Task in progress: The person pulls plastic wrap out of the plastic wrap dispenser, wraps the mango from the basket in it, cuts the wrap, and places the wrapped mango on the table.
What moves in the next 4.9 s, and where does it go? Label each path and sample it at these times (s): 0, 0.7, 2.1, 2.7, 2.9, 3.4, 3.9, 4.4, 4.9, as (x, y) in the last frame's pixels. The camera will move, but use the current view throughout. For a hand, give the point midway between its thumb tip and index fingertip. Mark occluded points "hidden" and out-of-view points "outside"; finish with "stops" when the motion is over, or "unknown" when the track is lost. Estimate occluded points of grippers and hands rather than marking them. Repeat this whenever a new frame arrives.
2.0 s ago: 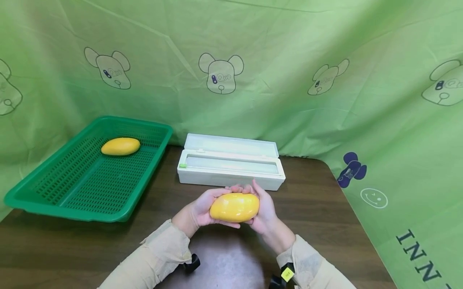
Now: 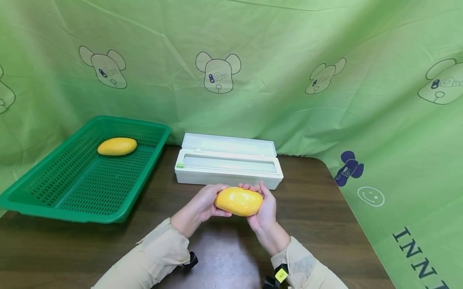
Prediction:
left hand: (236, 190) (237, 187) (238, 191) (234, 182) (238, 186) (236, 184) (237, 179) (239, 188) (237, 183)
right hand: (263, 186) (267, 185) (265, 186) (266, 185) (264, 184) (262, 184) (263, 184) (253, 182) (250, 175)

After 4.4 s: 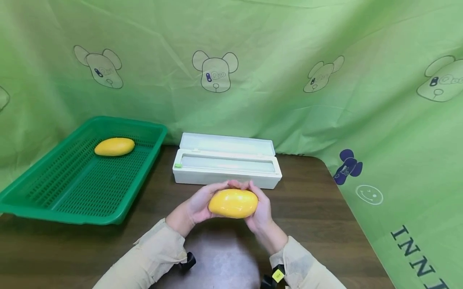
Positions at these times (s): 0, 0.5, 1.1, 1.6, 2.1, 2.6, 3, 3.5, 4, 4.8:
yellow mango in plastic wrap: (233, 203) (231, 202) (240, 198) (243, 195) (237, 195) (234, 196) (233, 197) (229, 194) (226, 191) (233, 196)
left hand: (237, 188) (235, 183) (231, 183) (232, 187) (232, 184) (230, 184) (230, 186) (223, 184) (220, 182) (228, 188)
right hand: (251, 182) (248, 175) (260, 174) (263, 174) (254, 178) (251, 182) (252, 186) (247, 182) (248, 187) (252, 191)

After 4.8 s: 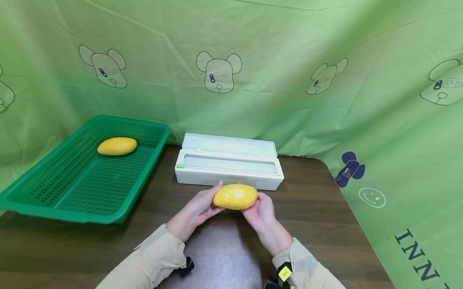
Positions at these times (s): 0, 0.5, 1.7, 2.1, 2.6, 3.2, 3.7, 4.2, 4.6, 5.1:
yellow mango in plastic wrap: (235, 197) (240, 200) (241, 205) (237, 199) (241, 205) (239, 206) (239, 203) (237, 202) (237, 202) (240, 198)
left hand: (230, 188) (237, 189) (236, 195) (232, 191) (236, 195) (236, 195) (234, 191) (230, 189) stops
right hand: (254, 192) (254, 189) (255, 193) (257, 182) (253, 181) (251, 188) (257, 182) (258, 195) (257, 194) (262, 197)

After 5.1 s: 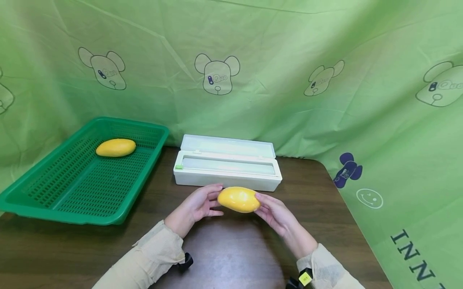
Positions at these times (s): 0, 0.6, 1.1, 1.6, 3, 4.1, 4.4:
yellow mango in plastic wrap: (239, 199) (280, 203) (305, 197) (297, 190) (295, 195) stops
left hand: (226, 188) (223, 189) (221, 188) (201, 179) (194, 163) (191, 167) (191, 167)
right hand: (260, 198) (302, 201) (325, 195) (316, 189) (326, 178) (278, 174) (279, 174)

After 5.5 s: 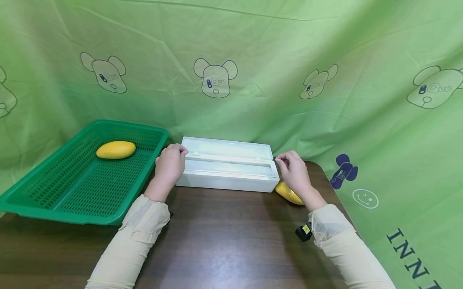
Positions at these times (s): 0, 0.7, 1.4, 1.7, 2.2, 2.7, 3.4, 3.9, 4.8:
clear plastic wrap sheet: (230, 161) (232, 159) (233, 164) (232, 178) (228, 201) (225, 206) stops
left hand: (189, 153) (184, 145) (179, 150) (177, 178) (178, 222) (180, 225) (178, 220) (178, 225) (149, 147)
right hand: (283, 160) (293, 153) (304, 159) (305, 187) (293, 227) (278, 236) stops

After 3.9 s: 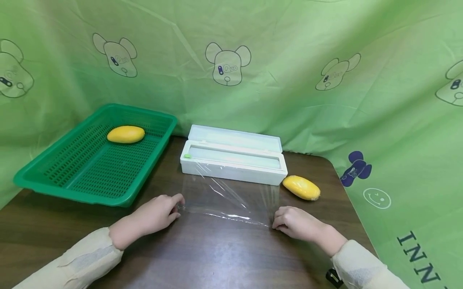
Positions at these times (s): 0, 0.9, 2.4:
left hand: (184, 213) (158, 134) (135, 131)

